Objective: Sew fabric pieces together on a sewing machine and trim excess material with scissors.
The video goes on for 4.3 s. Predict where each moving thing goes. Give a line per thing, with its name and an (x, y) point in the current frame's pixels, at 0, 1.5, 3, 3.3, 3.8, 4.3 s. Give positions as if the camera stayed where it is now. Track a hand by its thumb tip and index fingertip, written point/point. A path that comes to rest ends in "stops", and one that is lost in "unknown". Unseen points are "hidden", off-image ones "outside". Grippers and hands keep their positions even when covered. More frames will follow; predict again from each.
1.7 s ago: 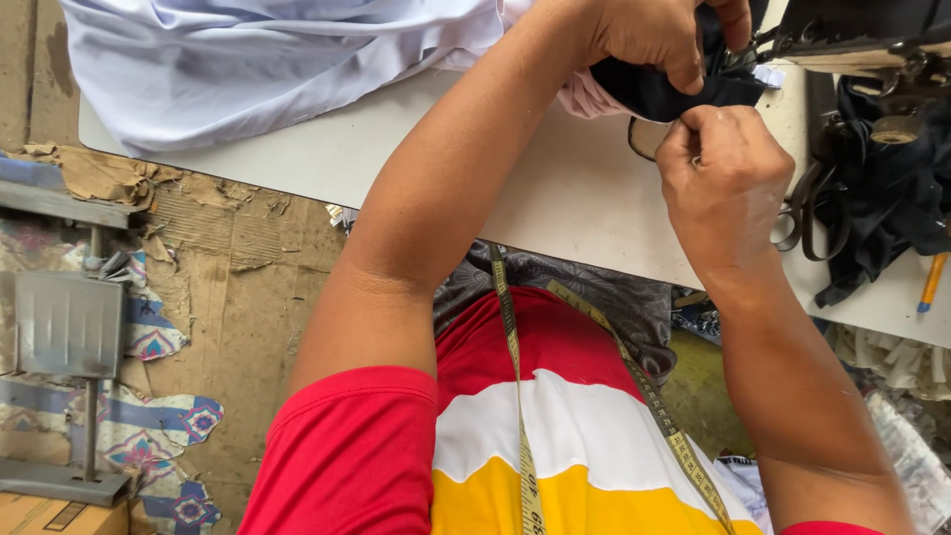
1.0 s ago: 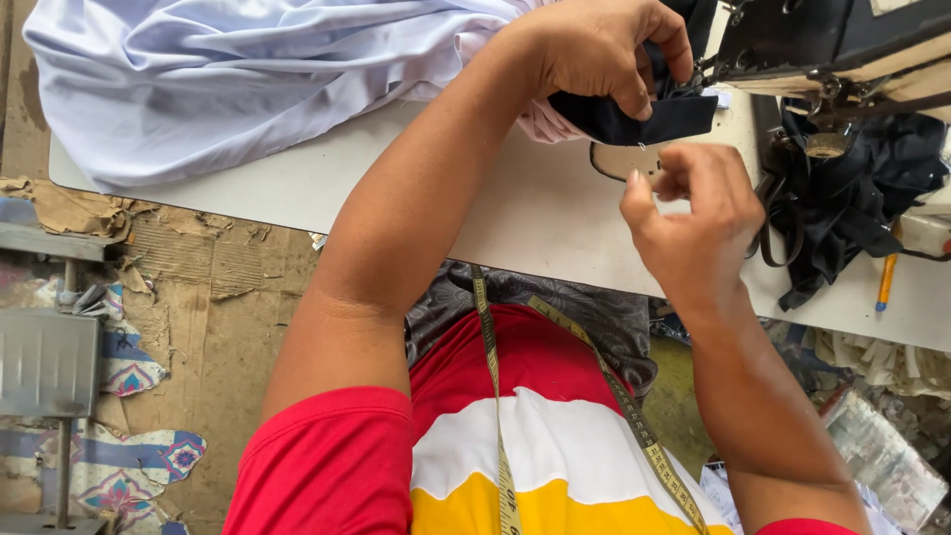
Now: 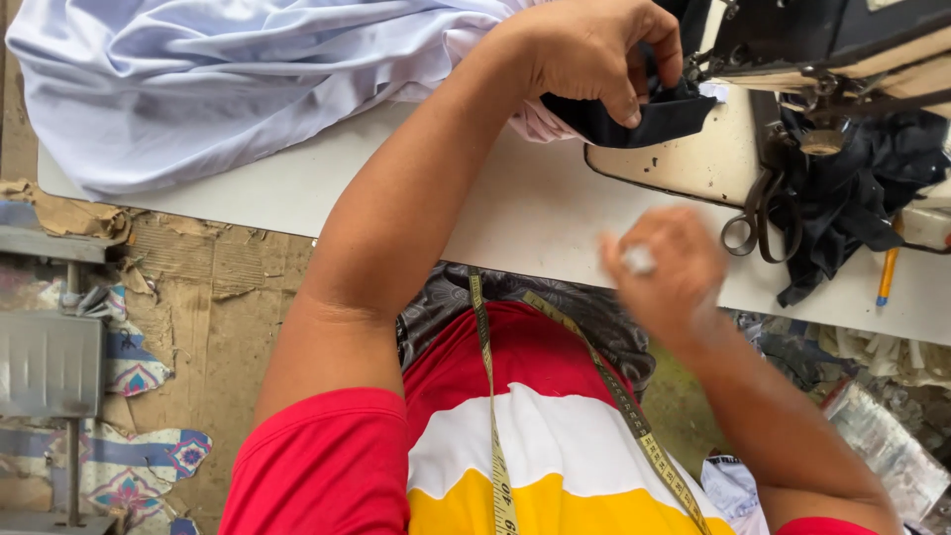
pale lavender shirt with black collar: (334, 77) (407, 15) (439, 6) (407, 11) (381, 8) (389, 7)
left hand: (625, 125)/(667, 86) (625, 167)/(615, 182) (633, 173)/(616, 185) (633, 182)/(625, 178) (603, 172)/(617, 180) (600, 169)/(606, 185)
right hand: (604, 234)/(631, 253) (699, 193)/(710, 174) (634, 185)/(642, 183) (626, 190)/(632, 185) (630, 128)/(635, 97) (654, 138)/(639, 147)

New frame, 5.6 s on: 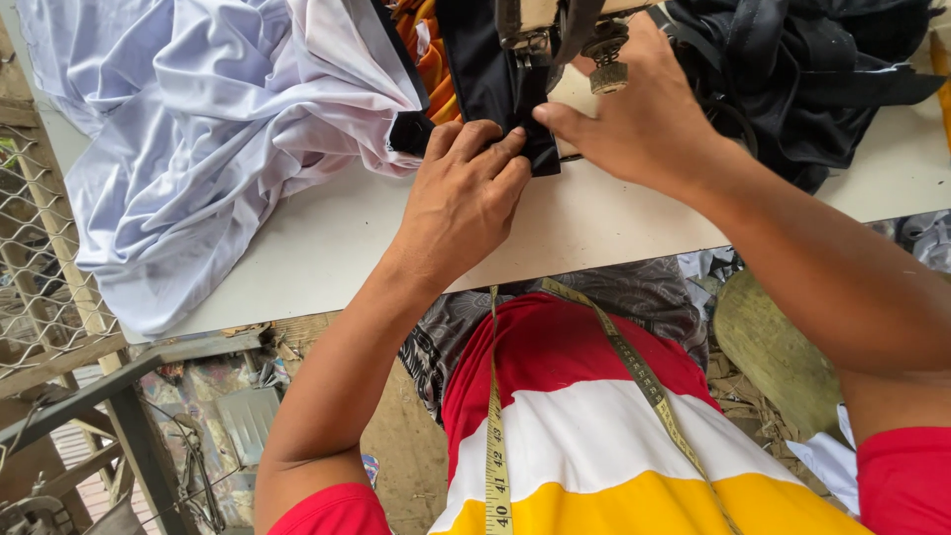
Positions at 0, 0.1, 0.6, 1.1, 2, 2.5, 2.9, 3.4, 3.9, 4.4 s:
pale lavender shirt with black collar: (260, 126) (258, 123) (242, 142) (242, 133) (243, 112) (239, 94) (247, 80) (249, 91) (248, 103) (253, 108)
left hand: (515, 161)/(509, 177) (507, 162)/(509, 175) (502, 163)/(509, 173) (516, 149)/(507, 151) (520, 141)/(509, 135) (521, 136)/(521, 140) (520, 141)/(528, 137) (510, 153)/(529, 138) stops
right hand: (545, 106)/(570, 91) (536, 100)/(551, 96) (588, 133)/(544, 132) (594, 147)/(560, 151) (573, 156)/(549, 148) (548, 188)/(548, 147) (537, 211)/(547, 163) stops

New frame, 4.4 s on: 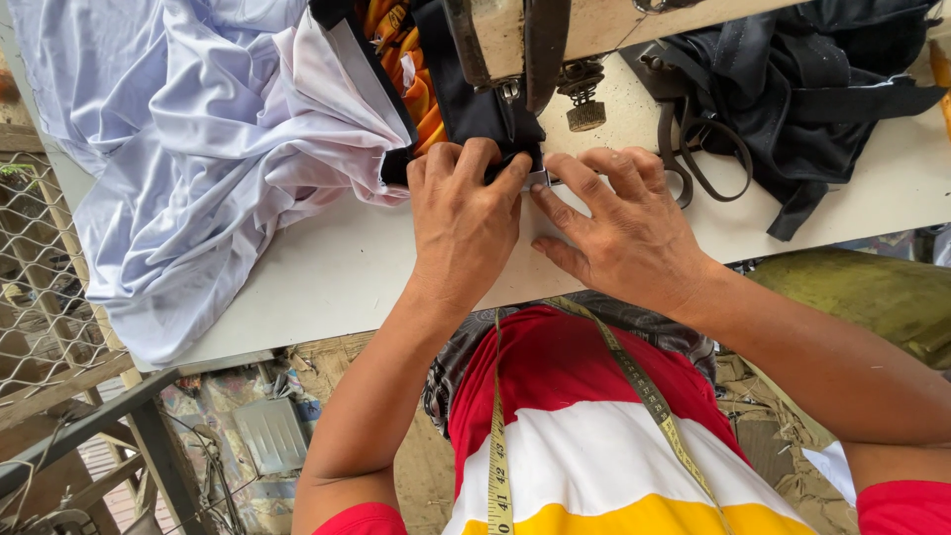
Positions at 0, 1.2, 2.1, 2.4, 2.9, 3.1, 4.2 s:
pale lavender shirt with black collar: (245, 149) (246, 151) (251, 150) (240, 152) (244, 167) (248, 176) (240, 199)
left hand: (500, 180)/(523, 159) (497, 176)/(508, 166) (515, 203)/(530, 163) (515, 201)/(531, 161) (517, 199)/(528, 158) stops
right hand: (534, 234)/(539, 188) (538, 236)/(546, 194) (533, 232)/(544, 190) (550, 212)/(553, 175) (551, 164)/(573, 146) (574, 162)/(548, 104) (548, 137)/(542, 122)

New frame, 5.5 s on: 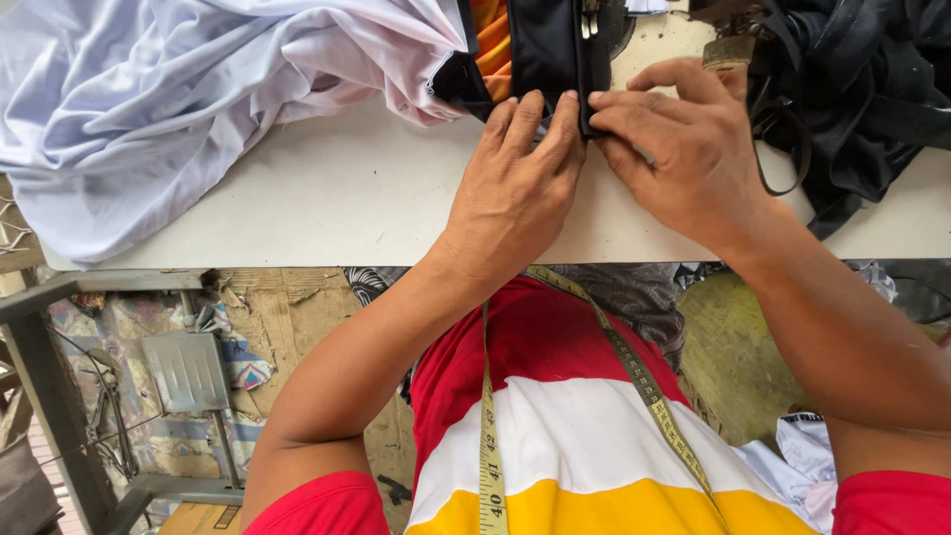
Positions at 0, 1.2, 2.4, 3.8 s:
pale lavender shirt with black collar: (238, 89) (267, 118) (269, 90) (246, 155)
right hand: (603, 128)/(597, 115) (592, 131)/(592, 127) (587, 153)/(604, 127) (617, 122)/(619, 112)

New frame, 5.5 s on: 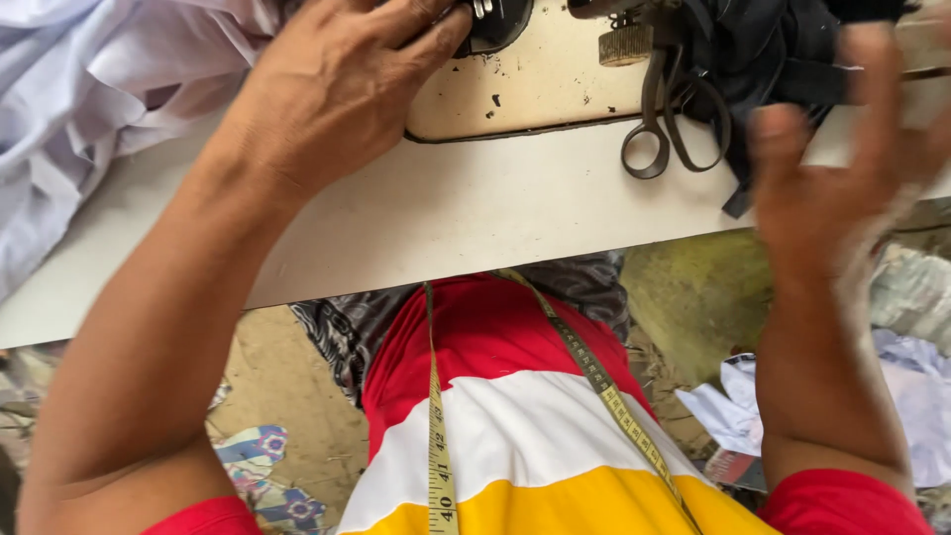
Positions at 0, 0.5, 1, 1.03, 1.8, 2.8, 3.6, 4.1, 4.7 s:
pale lavender shirt with black collar: (104, 89) (53, 110) (2, 130) outside outside (33, 185) outside outside outside
large dark metal scissors: (669, 104) (669, 104) (669, 104) (669, 104) (606, 249) (574, 371) (594, 328) (573, 360) (527, 385)

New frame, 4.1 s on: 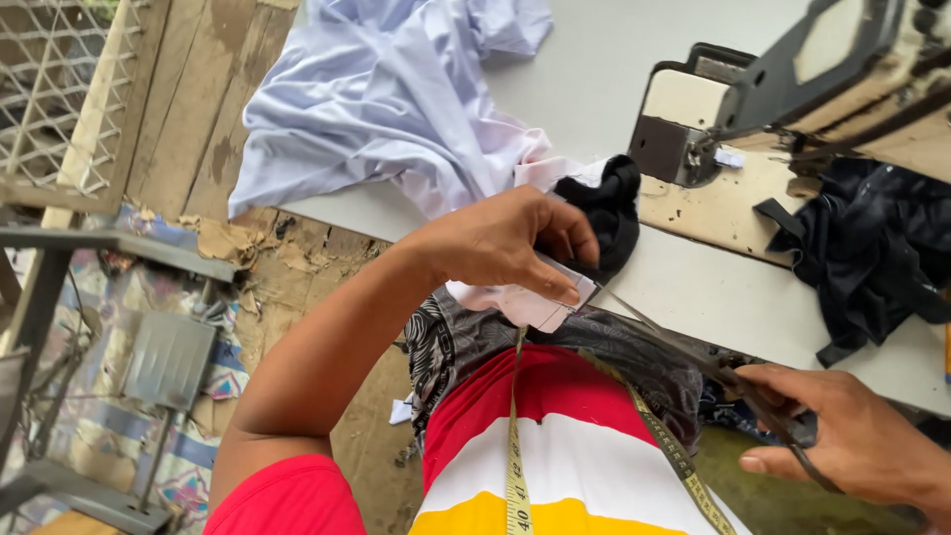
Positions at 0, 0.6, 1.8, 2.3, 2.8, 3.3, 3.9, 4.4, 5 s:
pale lavender shirt with black collar: (431, 134) (405, 149) (410, 139) (417, 124) (433, 127) (436, 148) (423, 147) stops
large dark metal scissors: (721, 379) (715, 358) (739, 371) (747, 368) (657, 165) (654, 241) (712, 388) (673, 387) (660, 385)
left hand: (577, 302)/(588, 270) (582, 324)/(628, 243) (565, 329)/(633, 214) (569, 233)/(530, 170) (575, 257)/(574, 259) (560, 261)/(567, 265) (553, 261)/(555, 282) (539, 295)/(539, 307) (538, 298)/(541, 305)
right hand: (738, 455)/(730, 376) (744, 440)/(721, 388) (724, 448)/(727, 417) (729, 436)/(732, 393) (587, 247)/(612, 223) (600, 348)/(621, 310) (717, 454)/(705, 420) (697, 439)/(679, 421) (677, 446)/(671, 426)

